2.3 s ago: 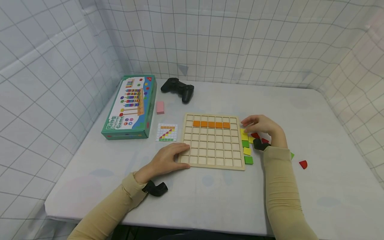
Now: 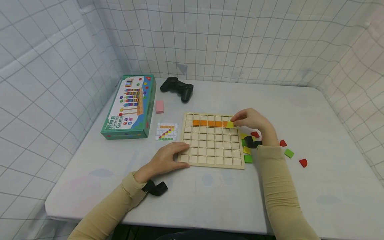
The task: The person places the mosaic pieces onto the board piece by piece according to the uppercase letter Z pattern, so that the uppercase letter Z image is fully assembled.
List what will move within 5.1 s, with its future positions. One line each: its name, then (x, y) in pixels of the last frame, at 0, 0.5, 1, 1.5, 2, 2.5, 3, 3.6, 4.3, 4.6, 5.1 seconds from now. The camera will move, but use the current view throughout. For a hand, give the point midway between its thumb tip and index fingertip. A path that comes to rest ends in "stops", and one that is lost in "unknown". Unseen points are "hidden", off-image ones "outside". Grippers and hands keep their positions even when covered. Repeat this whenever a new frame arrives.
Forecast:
yellow square tile: (244, 136) (244, 136) (244, 136) (244, 136) (244, 136) (244, 136) (244, 136) (245, 136) (242, 131) (232, 129) (221, 136)
right hand: (226, 122) (222, 127) (226, 124) (234, 124) (237, 131) (237, 134) (238, 135) (238, 136) (236, 130) (227, 127) (215, 133)

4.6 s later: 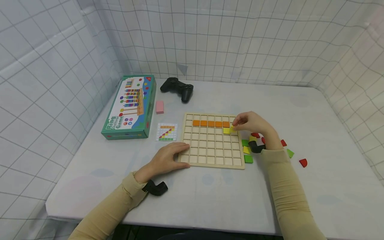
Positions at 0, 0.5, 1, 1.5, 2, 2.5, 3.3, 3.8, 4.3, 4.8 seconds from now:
yellow square tile: (232, 129) (221, 136) stops
right hand: (227, 127) (215, 133) (215, 132) (232, 125) (243, 128) (244, 133) (246, 137) (245, 138) (245, 135) (244, 134)

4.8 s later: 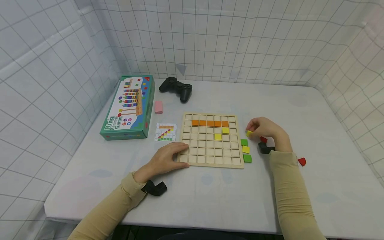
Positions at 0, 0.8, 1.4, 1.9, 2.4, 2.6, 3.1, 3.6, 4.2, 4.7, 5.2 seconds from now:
yellow square tile: (250, 133) (219, 134) (211, 142) stops
right hand: (243, 134) (214, 134) (205, 140) (210, 133) (230, 128) (234, 129) (239, 136) (241, 145) (240, 148) (240, 149) (244, 149)

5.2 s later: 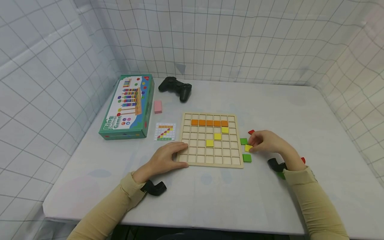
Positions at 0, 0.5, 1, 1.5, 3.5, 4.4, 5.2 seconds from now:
yellow square tile: (248, 148) (250, 148) (227, 141) (202, 147) (201, 151) stops
right hand: (243, 148) (243, 148) (221, 142) (197, 145) (275, 134) (294, 138) (276, 140)

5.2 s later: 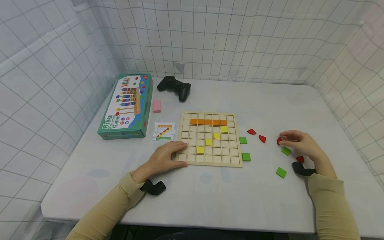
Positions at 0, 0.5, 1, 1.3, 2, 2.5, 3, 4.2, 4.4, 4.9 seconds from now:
red quarter-circle tile: (280, 141) (280, 141) (280, 140) (280, 138) (278, 138) (275, 137) (242, 125) (217, 130) stops
right hand: (274, 139) (273, 139) (272, 139) (271, 138) (269, 138) (267, 138) (238, 123) (216, 121) (224, 117) (238, 118)

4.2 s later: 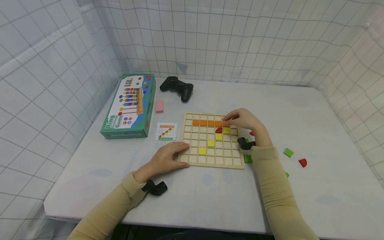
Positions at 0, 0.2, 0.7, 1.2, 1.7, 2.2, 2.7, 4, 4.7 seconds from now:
red quarter-circle tile: (252, 133) (252, 133) (252, 133) (252, 133) (252, 133) (254, 133) (253, 133) (239, 124) (211, 135)
right hand: (218, 122) (226, 118) (241, 120) (245, 124) (246, 127) (247, 129) (247, 131) (232, 123) (206, 132)

